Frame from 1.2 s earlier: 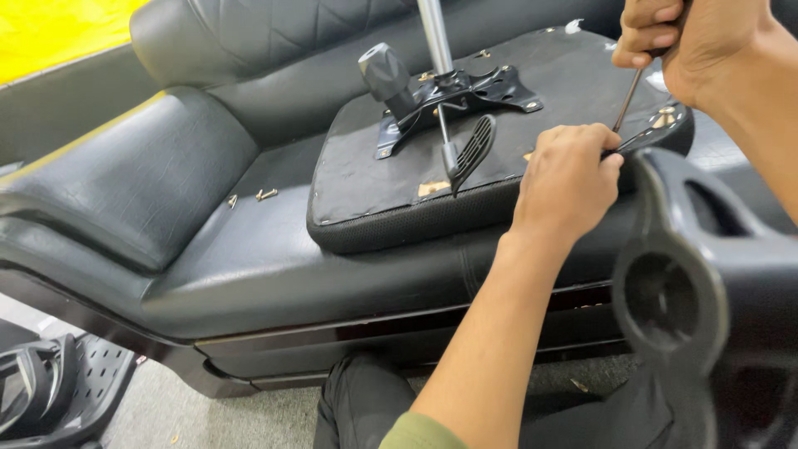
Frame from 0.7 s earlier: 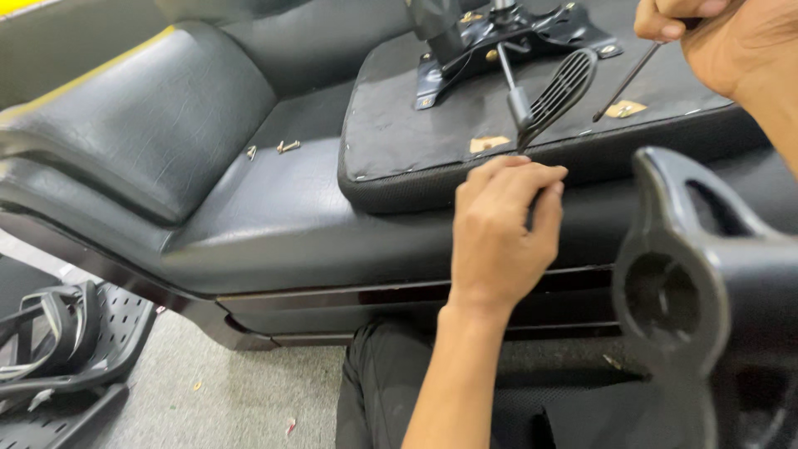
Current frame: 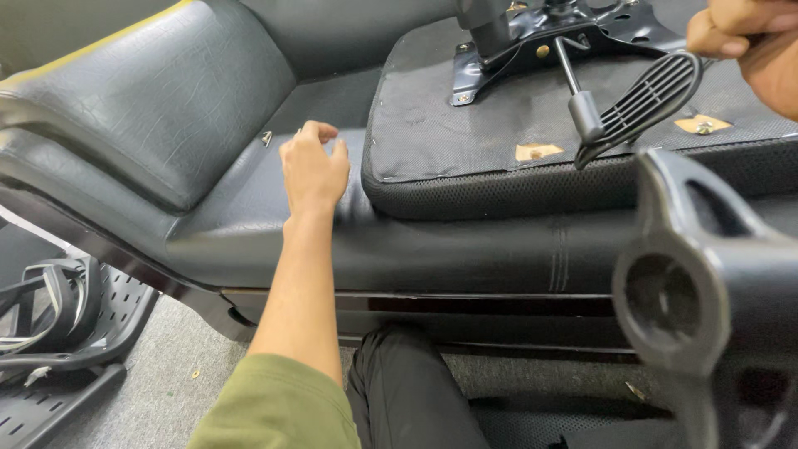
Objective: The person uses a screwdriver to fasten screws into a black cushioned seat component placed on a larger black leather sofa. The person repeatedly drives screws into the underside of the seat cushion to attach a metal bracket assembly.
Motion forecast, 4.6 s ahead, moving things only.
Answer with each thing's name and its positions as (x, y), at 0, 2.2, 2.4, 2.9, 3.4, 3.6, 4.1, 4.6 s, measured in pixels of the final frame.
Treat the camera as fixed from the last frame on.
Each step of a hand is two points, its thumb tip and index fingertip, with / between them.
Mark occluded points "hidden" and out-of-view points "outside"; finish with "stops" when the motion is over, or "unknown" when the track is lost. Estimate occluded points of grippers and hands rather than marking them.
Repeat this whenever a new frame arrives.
black-handled screwdriver: hidden hidden (714, 94) (715, 93) (716, 96) (726, 94) (691, 55) (739, 48)
small metal screw: hidden hidden (484, 131) (523, 173) (522, 176) stops
left hand: (341, 143)/(330, 132) (398, 71)/(401, 63) (478, 101)/(478, 95) (514, 143)/(513, 138) (522, 166)/(524, 155) (524, 168)/(527, 156) (518, 169)/(520, 157) (513, 170)/(517, 157)

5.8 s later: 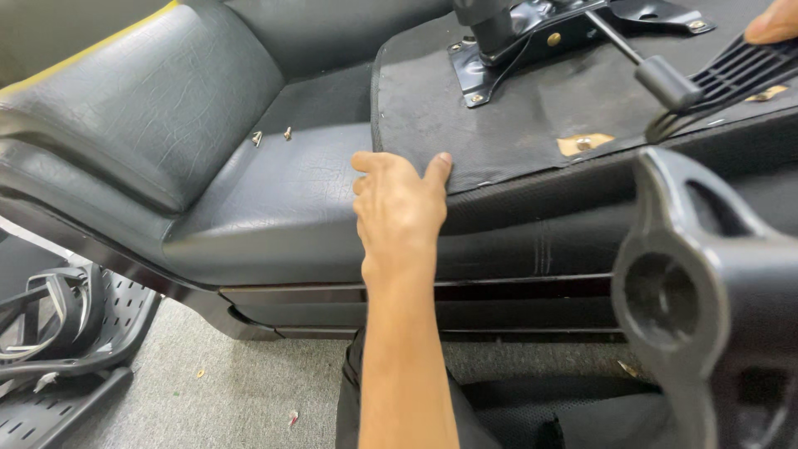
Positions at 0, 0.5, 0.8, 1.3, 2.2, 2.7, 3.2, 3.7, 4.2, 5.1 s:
black-handled screwdriver: (755, 3) (772, 7) (783, 9) (689, 29) (669, 45) (683, 41) (668, 38) (656, 36) (657, 35) (631, 42)
black chair seat with metal bracket: (611, 62) (627, 57) stops
small metal screw: (583, 145) (583, 145) (583, 145) (609, 134) (609, 140) (609, 138) (606, 141) (608, 142) (609, 142) (593, 148)
left hand: (447, 158)/(369, 168) (499, 147)/(429, 128) (615, 123)/(586, 106) (604, 140)/(605, 124) (605, 139)/(604, 128) (604, 138)/(603, 128) (602, 136)/(604, 128) (611, 118)/(609, 112) (606, 117)/(605, 114) (620, 106)/(619, 86)
right hand: (695, 12)/(713, 40) (720, 0)/(739, 34) (734, 1)/(749, 35) outside/(748, 31) (675, 11)/(694, 45) outside/(708, 36) outside/(698, 32) outside/(713, 19) outside/(724, 21) outside/(721, 21)

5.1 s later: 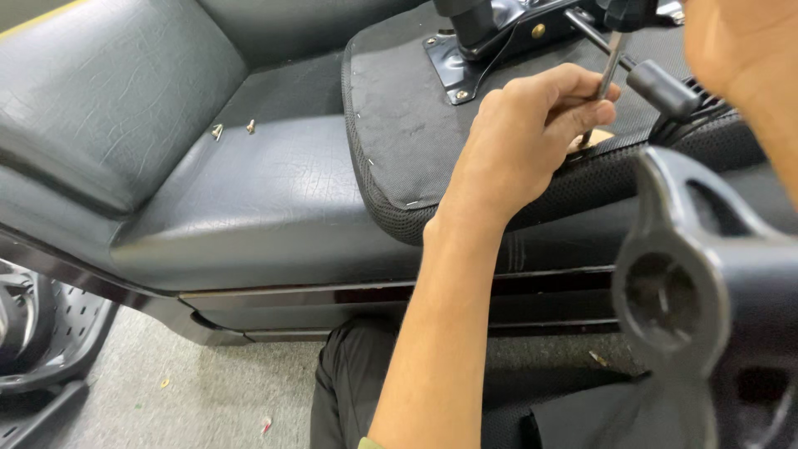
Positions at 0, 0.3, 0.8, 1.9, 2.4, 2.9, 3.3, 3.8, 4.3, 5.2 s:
black-handled screwdriver: (621, 35) (636, 34) (645, 40) hidden hidden (648, 42) (671, 21) outside outside outside
left hand: (613, 104)/(612, 83) (620, 109)/(612, 96) (636, 119)/(614, 112) (625, 133)/(591, 118) (623, 136)/(587, 130) (618, 132)/(593, 127) (638, 136)/(610, 130) (713, 123)/(663, 119) (751, 142)/(701, 135) (731, 150)/(677, 154)
right hand: outside/(714, 16) outside/(706, 19) outside/(695, 14) unknown

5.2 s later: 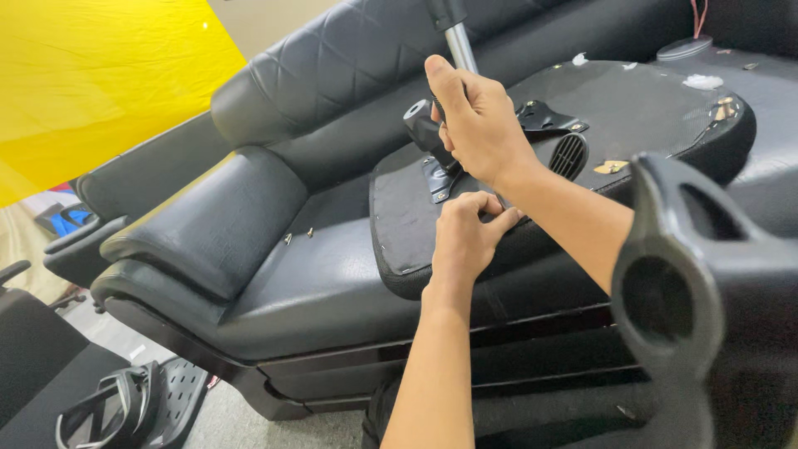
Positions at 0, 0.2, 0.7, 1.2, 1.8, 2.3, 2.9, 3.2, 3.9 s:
black-handled screwdriver: (449, 122) (439, 120) (428, 122) (445, 133) (453, 130) (472, 146) (467, 137) (480, 134) (485, 134)
right hand: (435, 61)/(445, 121) (433, 62)/(441, 122) (417, 68)/(427, 127) (429, 60)/(433, 120) (426, 77)/(445, 115) (447, 56)/(452, 85) (460, 56)/(458, 95) (468, 44)/(465, 104) (477, 50)/(475, 83)

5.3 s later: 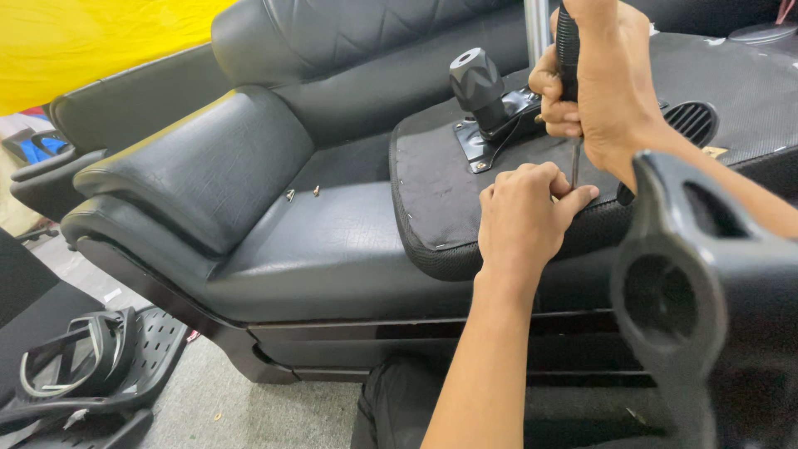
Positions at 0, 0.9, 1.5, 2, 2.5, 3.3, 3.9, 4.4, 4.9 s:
black-handled screwdriver: (570, 87) (574, 98) (576, 96) (576, 103) (578, 97) (565, 101) (553, 91) (585, 92) (589, 83)
left hand: (596, 193)/(561, 198) (595, 192)/(559, 203) (589, 188)/(569, 185) (590, 190)/(567, 187) (589, 188)/(564, 189) (592, 187)/(567, 188) (590, 187)/(563, 194) (592, 189)/(560, 196) (583, 167)/(577, 166)
right hand: outside/(567, 51) outside/(563, 27) outside/(564, 31) outside/(578, 33) outside/(567, 16) outside/(535, 32) outside/(542, 36) outside/(569, 13) outside/(580, 48)

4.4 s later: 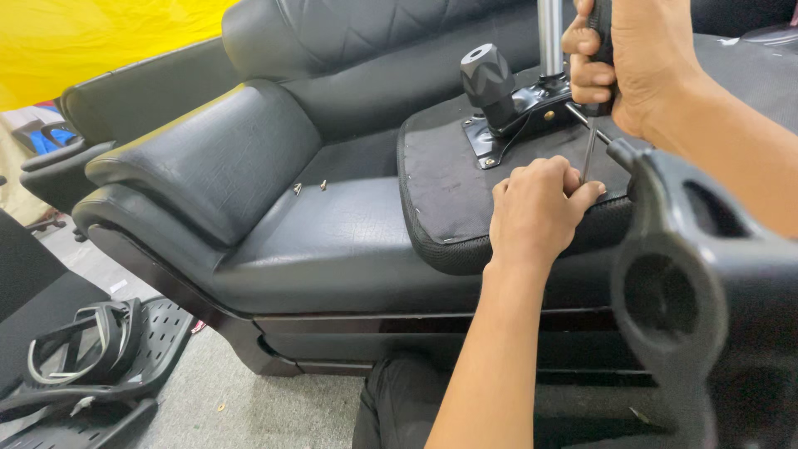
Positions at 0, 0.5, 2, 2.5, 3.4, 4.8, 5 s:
black-handled screwdriver: (600, 90) (604, 81) (587, 115) (591, 99) (585, 98) (579, 92) (581, 91)
left hand: (603, 188)/(571, 195) (596, 165)/(589, 164) (594, 182)/(578, 175) (595, 180)/(578, 176) (598, 184)/(578, 181) stops
right hand: outside/(586, 11) outside/(597, 46) (569, 1)/(578, 47) outside/(576, 33) outside/(563, 13) outside/(555, 67) outside/(566, 62)

